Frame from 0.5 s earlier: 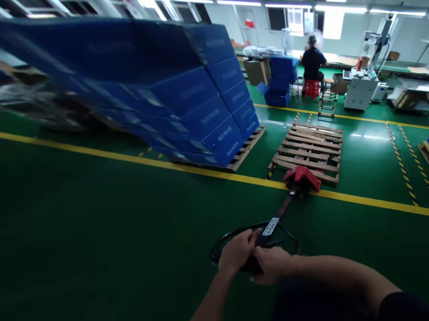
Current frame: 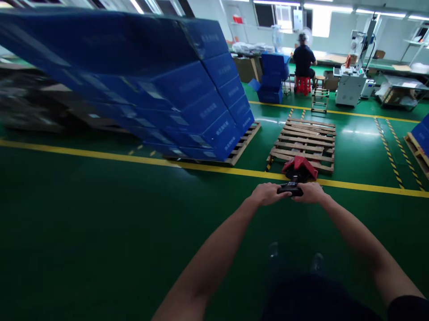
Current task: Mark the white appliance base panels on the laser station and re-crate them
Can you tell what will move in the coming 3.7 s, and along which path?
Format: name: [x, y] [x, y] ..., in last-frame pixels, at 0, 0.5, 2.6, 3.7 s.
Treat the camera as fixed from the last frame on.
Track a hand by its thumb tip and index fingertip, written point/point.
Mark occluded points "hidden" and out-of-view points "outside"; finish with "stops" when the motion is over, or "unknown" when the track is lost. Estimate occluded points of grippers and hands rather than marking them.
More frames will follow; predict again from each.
red pallet jack with black handle: [300, 169] [260, 163] [250, 170] [252, 172]
left hand: [290, 194]/[279, 194] [225, 272]/[237, 261] [223, 248]/[231, 237] [236, 216]/[238, 211]
right hand: [293, 198]/[299, 190] [254, 271]/[257, 262] [249, 241]/[255, 233] [255, 219]/[263, 213]

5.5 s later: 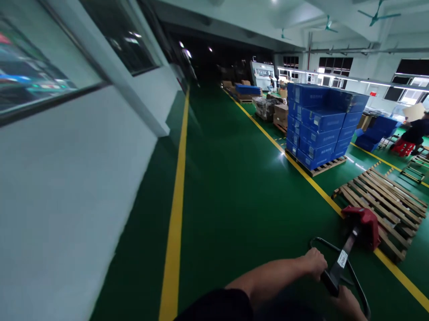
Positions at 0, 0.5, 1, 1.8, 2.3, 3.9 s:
red pallet jack with black handle: [361, 224] [406, 279] outside hidden outside [420, 307]
empty slatted wooden pallet: [383, 207] outside outside outside outside [410, 247]
left hand: [319, 285]/[320, 277] outside outside unknown
right hand: [331, 300]/[330, 297] outside unknown

